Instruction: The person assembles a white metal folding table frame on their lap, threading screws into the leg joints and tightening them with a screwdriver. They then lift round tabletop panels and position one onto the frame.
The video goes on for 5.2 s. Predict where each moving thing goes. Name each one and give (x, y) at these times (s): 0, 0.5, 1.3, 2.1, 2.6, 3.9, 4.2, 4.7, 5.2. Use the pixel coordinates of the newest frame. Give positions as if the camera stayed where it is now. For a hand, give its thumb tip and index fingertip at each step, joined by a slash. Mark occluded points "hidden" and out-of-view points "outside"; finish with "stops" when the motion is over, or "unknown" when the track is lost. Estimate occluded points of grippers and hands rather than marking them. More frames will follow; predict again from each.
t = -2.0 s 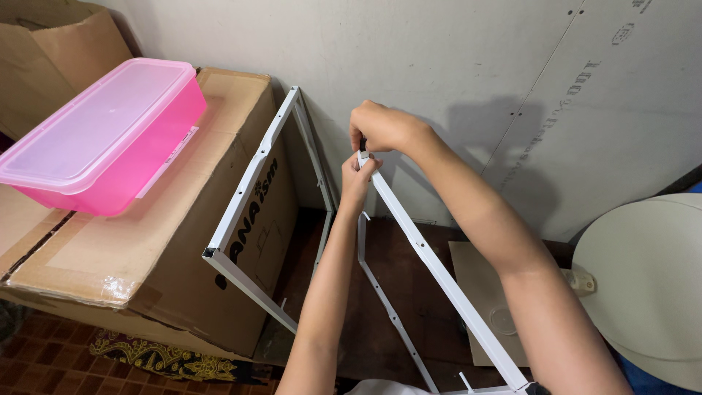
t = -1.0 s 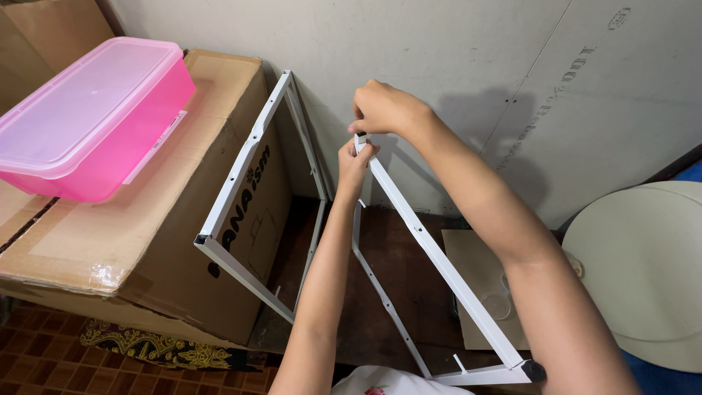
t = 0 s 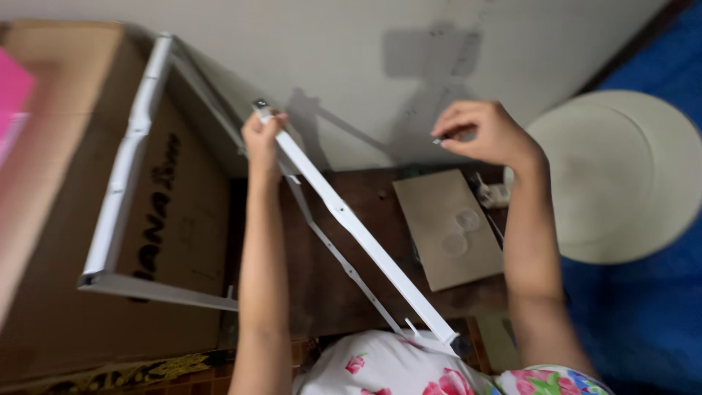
white metal leg frame: (341, 211) (328, 222) (299, 227) (377, 201) (422, 228) (410, 238) stops
black screw-in foot: (452, 135) (480, 228) (467, 229) stops
black screw-in foot: (462, 346) (436, 377) outside (547, 291) (549, 92) (325, 131) (323, 141) (326, 132) hidden
left hand: (280, 118)/(280, 118) (286, 119)/(285, 117) (254, 117)/(259, 116) (268, 110)/(275, 124) outside (440, 332)/(473, 310) (324, 150)/(340, 125) (317, 129)/(330, 129) (323, 127)/(323, 118)
right hand: (444, 146)/(437, 138) (474, 233)/(477, 227) (492, 244)/(489, 239) (497, 310)/(520, 271) (502, 132)/(522, 100) (329, 167)/(321, 155) (331, 163)/(323, 156) (331, 160)/(322, 155) (332, 157)/(323, 151)

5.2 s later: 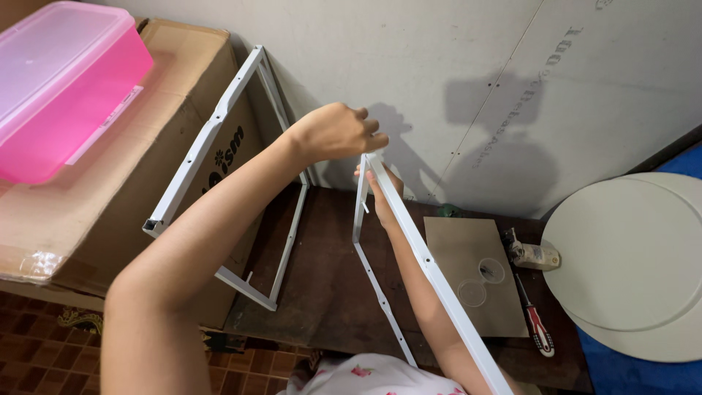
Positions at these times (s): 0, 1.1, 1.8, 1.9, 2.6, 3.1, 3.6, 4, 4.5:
left hand: (367, 140)/(369, 132) (364, 132)/(370, 133) (368, 138)/(369, 137) (367, 140)/(370, 139) (388, 102)/(369, 121) (379, 89)/(368, 117) (374, 84)/(371, 113) (381, 102)/(372, 122) (361, 123)/(371, 123)

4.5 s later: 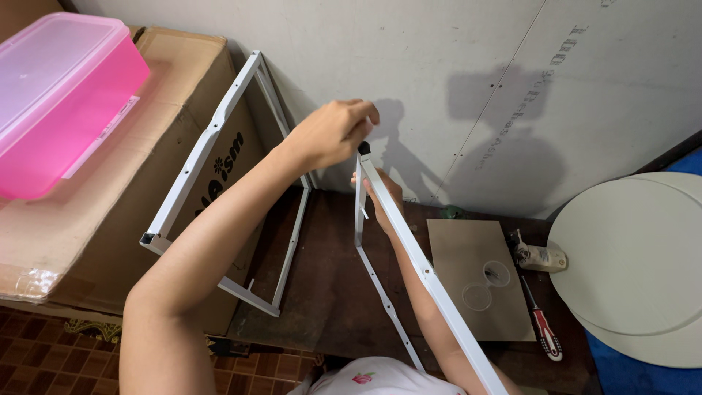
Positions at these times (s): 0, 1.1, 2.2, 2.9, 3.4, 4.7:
left hand: (362, 129)/(372, 128) (339, 180)/(361, 176) (354, 192)/(358, 210) (355, 192)/(359, 211) (355, 194)/(359, 212) (356, 199)/(363, 215)
right hand: (364, 179)/(358, 172) (361, 184)/(354, 177) (355, 152)/(353, 144) (355, 154)/(352, 144) (353, 150)/(363, 140) (373, 157)/(354, 154)

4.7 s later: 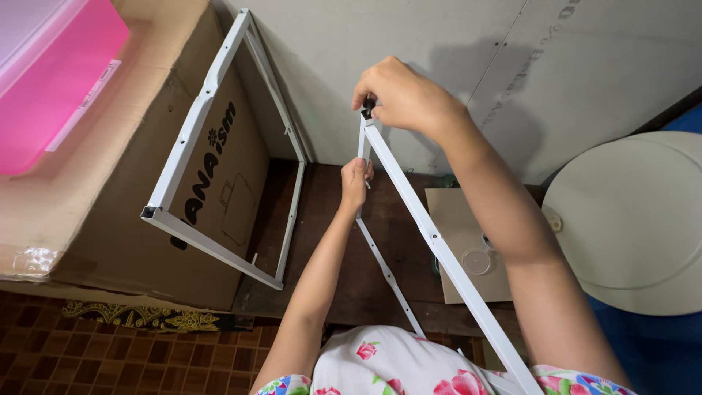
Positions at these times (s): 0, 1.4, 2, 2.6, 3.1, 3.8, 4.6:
white metal leg frame: (434, 237) (405, 240) (415, 244) (442, 256) (446, 256) (474, 157) (426, 93)
black screw-in foot: (369, 104) (482, 243) (493, 235) stops
left hand: (359, 158)/(366, 174) (350, 157)/(358, 169) (352, 159)/(361, 169) (368, 161)/(372, 169) (369, 162)/(372, 166) (315, 131)/(317, 130) (307, 127)/(304, 127)
right hand: (379, 110)/(359, 107) (481, 246)/(484, 241) (558, 374)/(544, 338) (519, 391)/outside outside (640, 257)/(663, 239) (531, 113)/(534, 101)

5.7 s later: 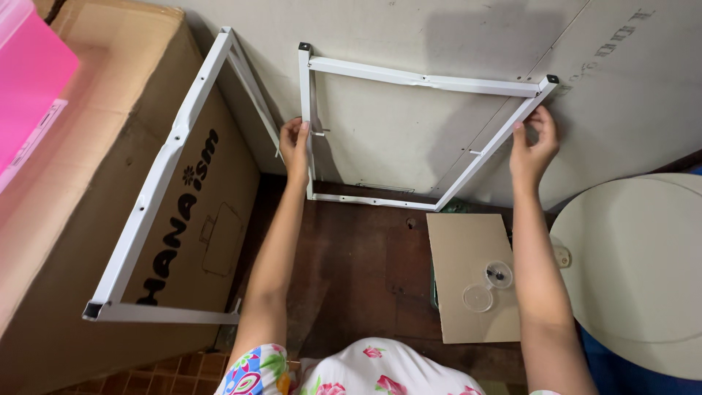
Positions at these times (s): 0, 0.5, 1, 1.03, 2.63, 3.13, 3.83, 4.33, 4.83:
white metal leg frame: (422, 81) (443, 59) stops
white metal leg frame: (177, 137) (177, 137) (177, 137) (177, 137) (516, 347) outside (517, 292) (431, 237) (378, 318)
black screw-in foot: hidden hidden hidden hidden hidden hidden hidden (196, 217) (220, 183)
left hand: (303, 126)/(300, 124) (268, 307)/(261, 312) (204, 307)/(175, 297) (202, 305)/(180, 289) outside outside (336, 298)/(298, 286) (282, 283)/(193, 255) (218, 232)/(263, 228)
right hand: (518, 124)/(536, 107) (429, 263)/(427, 252) (397, 273)/(393, 262) (394, 273)/(389, 263) (639, 184)/(593, 174) unknown

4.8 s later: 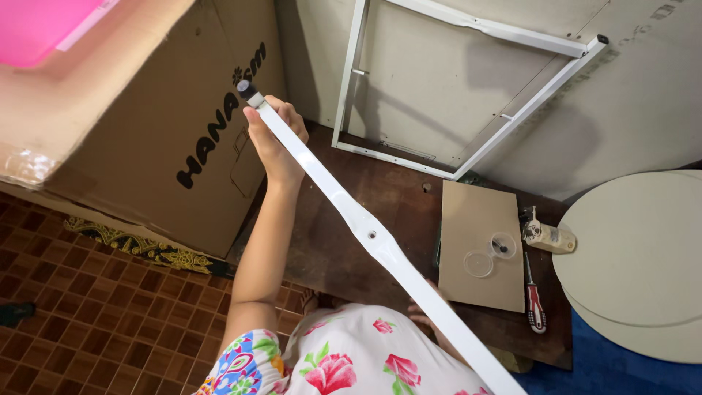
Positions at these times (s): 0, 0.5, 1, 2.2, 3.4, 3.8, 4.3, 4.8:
white metal leg frame: (371, 235) (393, 212) (433, 214) (460, 209) (472, 209) stops
black screw-in foot: (246, 88) (297, 69) (371, 70) (395, 67) (399, 62) (403, 57) (402, 56) (401, 44)
left hand: (243, 108)/(282, 124) (289, 83)/(314, 100) (362, 80)/(370, 110) (407, 56)/(397, 47) (418, 57)/(404, 42) (405, 50)/(405, 42) (391, 57)/(403, 54) (397, 59)/(397, 51)
right hand: (436, 293)/(423, 290) (454, 314)/(448, 296) (517, 324)/(466, 292) (514, 284)/(476, 288) (522, 280)/(480, 284) stops

